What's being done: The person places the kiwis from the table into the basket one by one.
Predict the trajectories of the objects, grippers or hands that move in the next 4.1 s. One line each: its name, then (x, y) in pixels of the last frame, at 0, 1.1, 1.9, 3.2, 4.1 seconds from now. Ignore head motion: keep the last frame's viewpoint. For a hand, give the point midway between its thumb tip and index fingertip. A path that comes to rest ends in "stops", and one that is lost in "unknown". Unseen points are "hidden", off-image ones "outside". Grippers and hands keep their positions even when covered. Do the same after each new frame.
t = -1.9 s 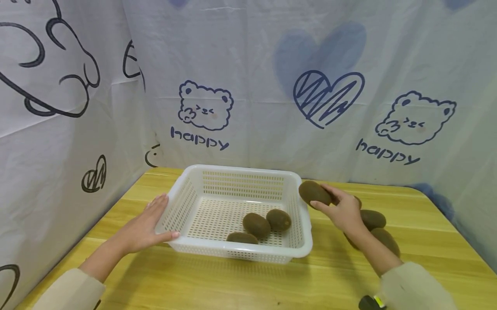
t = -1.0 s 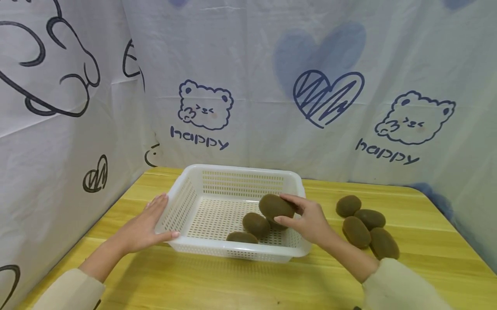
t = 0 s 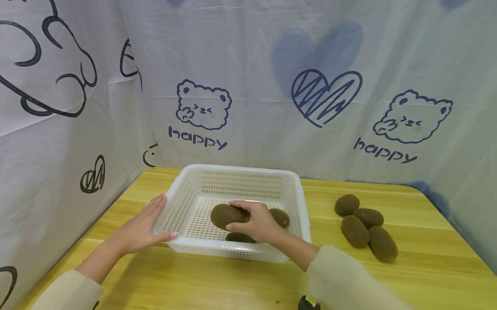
brown kiwi: (228, 217) (206, 234) (211, 236) stops
right hand: (227, 212) (209, 228) (216, 212) (262, 211) (305, 208)

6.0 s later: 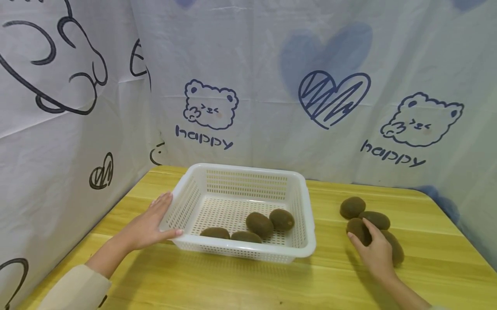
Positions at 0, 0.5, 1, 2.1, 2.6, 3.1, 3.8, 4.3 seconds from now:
brown kiwi: (359, 232) (357, 230) (353, 230) (344, 227) (342, 227) (339, 219) (334, 199) (319, 192)
right hand: (349, 222) (348, 222) (345, 222) (339, 223) (337, 221) (335, 214) (331, 195) (317, 188)

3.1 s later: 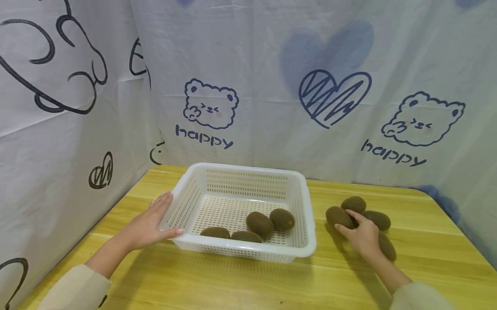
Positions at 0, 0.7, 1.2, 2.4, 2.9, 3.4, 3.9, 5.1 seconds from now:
brown kiwi: (339, 219) (334, 199) (320, 192) (253, 200) (235, 214) (236, 222) stops
right hand: (335, 214) (331, 194) (318, 187) (253, 195) (234, 208) (236, 209) (254, 197) (305, 199)

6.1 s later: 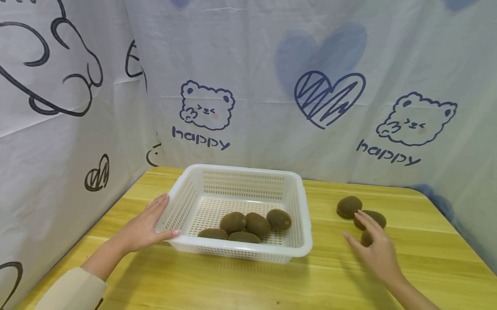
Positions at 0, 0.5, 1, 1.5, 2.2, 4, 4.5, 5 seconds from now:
brown kiwi: (369, 240) (369, 240) (376, 245) (376, 245) (376, 245) (329, 197) (306, 189) (278, 189)
right hand: (341, 219) (356, 227) (368, 232) (366, 235) (368, 236) (325, 192) (303, 185) (277, 185)

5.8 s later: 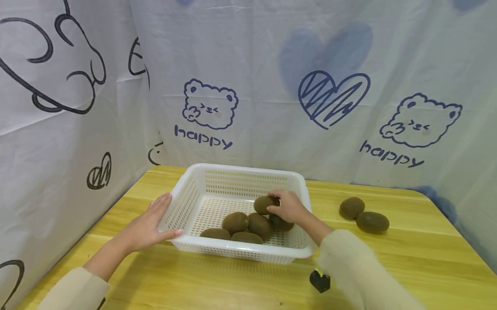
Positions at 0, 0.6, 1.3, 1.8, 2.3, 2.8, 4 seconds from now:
right hand: (266, 198) (286, 186) (320, 187) (341, 197) (358, 206) (366, 210) (363, 218)

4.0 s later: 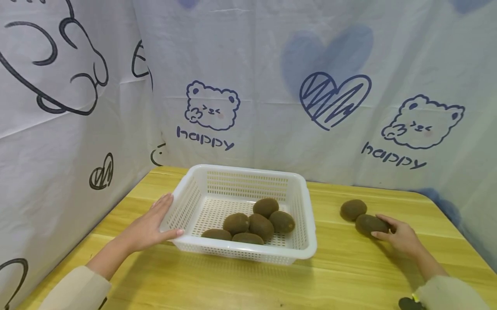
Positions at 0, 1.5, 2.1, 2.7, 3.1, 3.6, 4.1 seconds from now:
brown kiwi: (372, 226) (358, 226) (351, 212) (340, 202) (324, 197) (301, 197) (273, 199)
right hand: (365, 220) (352, 220) (346, 208) (337, 199) (322, 196) (300, 195) (273, 196)

